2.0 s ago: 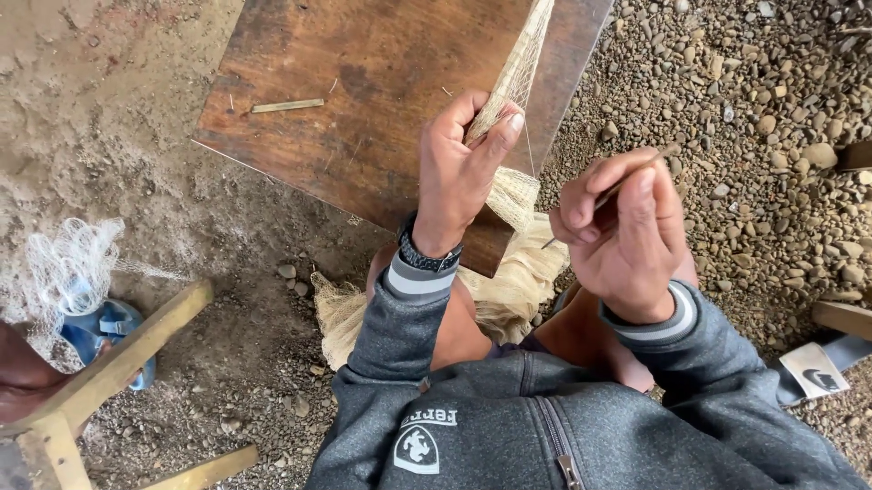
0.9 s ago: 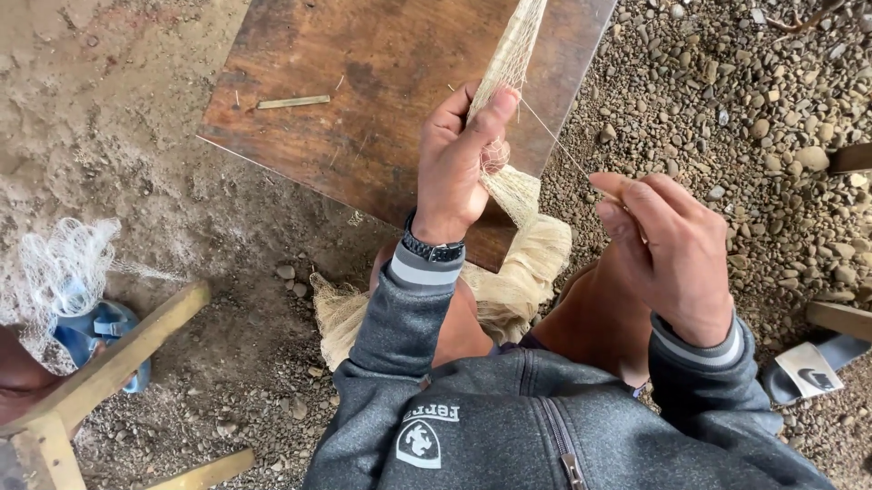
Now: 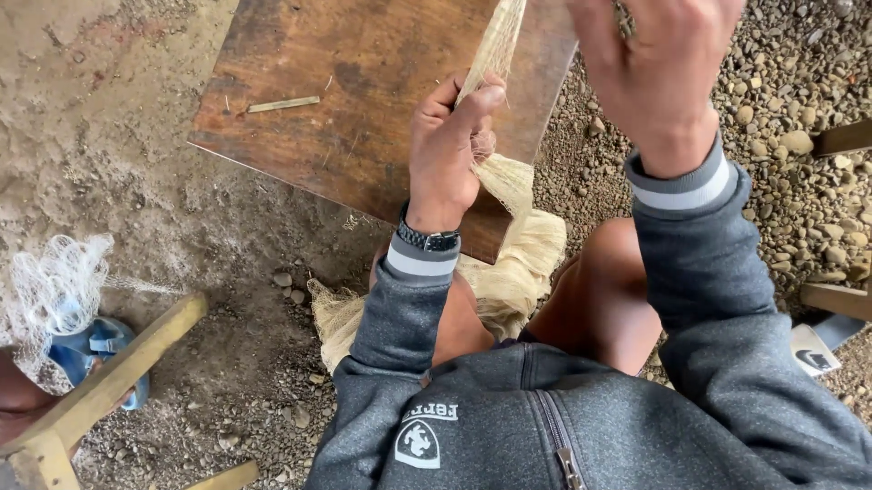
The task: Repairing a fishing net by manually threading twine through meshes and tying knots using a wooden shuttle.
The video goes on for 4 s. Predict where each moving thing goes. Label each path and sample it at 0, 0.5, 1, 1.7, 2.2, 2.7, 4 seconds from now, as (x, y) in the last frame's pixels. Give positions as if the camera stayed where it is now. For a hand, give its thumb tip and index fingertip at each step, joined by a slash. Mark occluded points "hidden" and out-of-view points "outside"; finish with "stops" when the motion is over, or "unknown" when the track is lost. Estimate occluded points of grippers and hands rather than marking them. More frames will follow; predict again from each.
wooden netting shuttle: (500, 129) (541, 78) (537, 76) (732, 181) (676, 290) (695, 301) (581, 144)
left hand: (494, 99)/(495, 86) (493, 100)/(499, 86) (492, 98)/(494, 86) (512, 103)/(513, 88) (512, 111)/(512, 97) (490, 97)/(510, 88) (483, 95)/(505, 78)
right hand: outside/(562, 23) (554, 69)/(558, 70) (547, 89)/(538, 58) (757, 202)/(743, 176) (667, 293)/(642, 281) (677, 305)/(656, 291) (568, 147)/(574, 136)

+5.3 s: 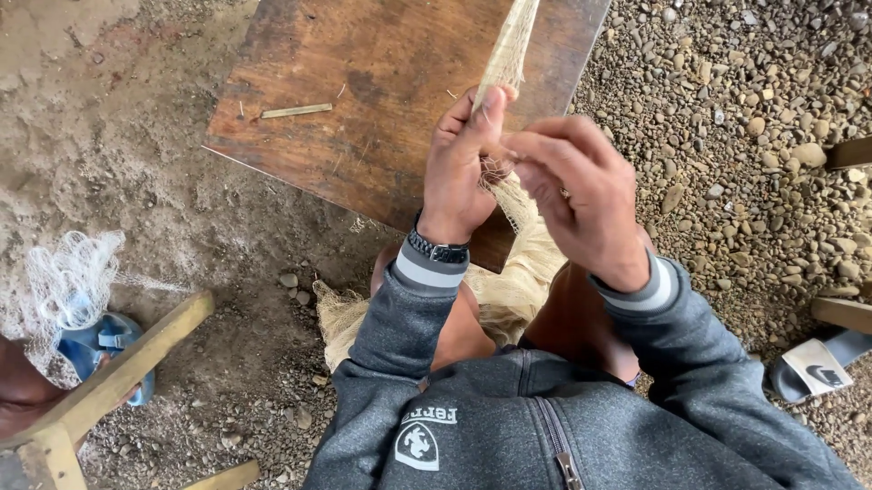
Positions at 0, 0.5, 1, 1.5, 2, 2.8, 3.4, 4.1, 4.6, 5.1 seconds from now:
wooden netting shuttle: (515, 158) (526, 113) (522, 114) (522, 112) (518, 110) (561, 117) (600, 123) (599, 98) (571, 134) (567, 118)
left hand: (491, 104)/(507, 95) (477, 97)/(495, 92) (477, 98)/(494, 91) (478, 97)/(493, 88) (479, 101)/(496, 91) (496, 109)/(504, 89) (503, 120)/(503, 92) (503, 122)/(500, 89) (478, 105)/(499, 91) (498, 114)/(502, 95)
right hand: (517, 158)/(506, 140) (535, 122)/(530, 111) (529, 123)/(523, 111) (530, 122)/(523, 110) (517, 115)/(514, 105) (502, 87)/(504, 81) (537, 78)/(541, 63) (543, 74)/(558, 77) (543, 128)/(547, 101) (528, 92)/(531, 77)

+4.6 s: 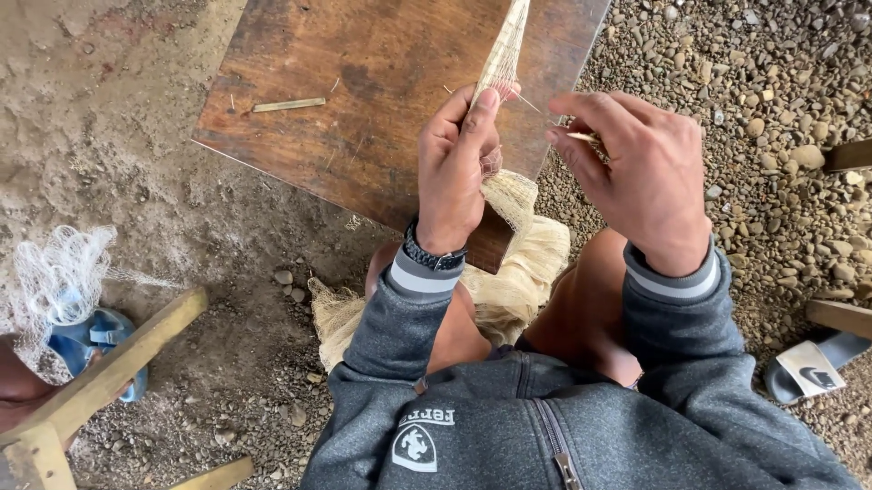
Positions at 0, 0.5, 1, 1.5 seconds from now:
wooden netting shuttle: (582, 136) (578, 120) (557, 121) (576, 122)
left hand: (491, 103)/(512, 91) (511, 113)/(515, 95) (516, 113)/(517, 100) (519, 114)/(517, 106)
right hand: (554, 129)/(559, 103) (540, 93)/(544, 77) (533, 93)/(538, 92) (522, 93)/(533, 86)

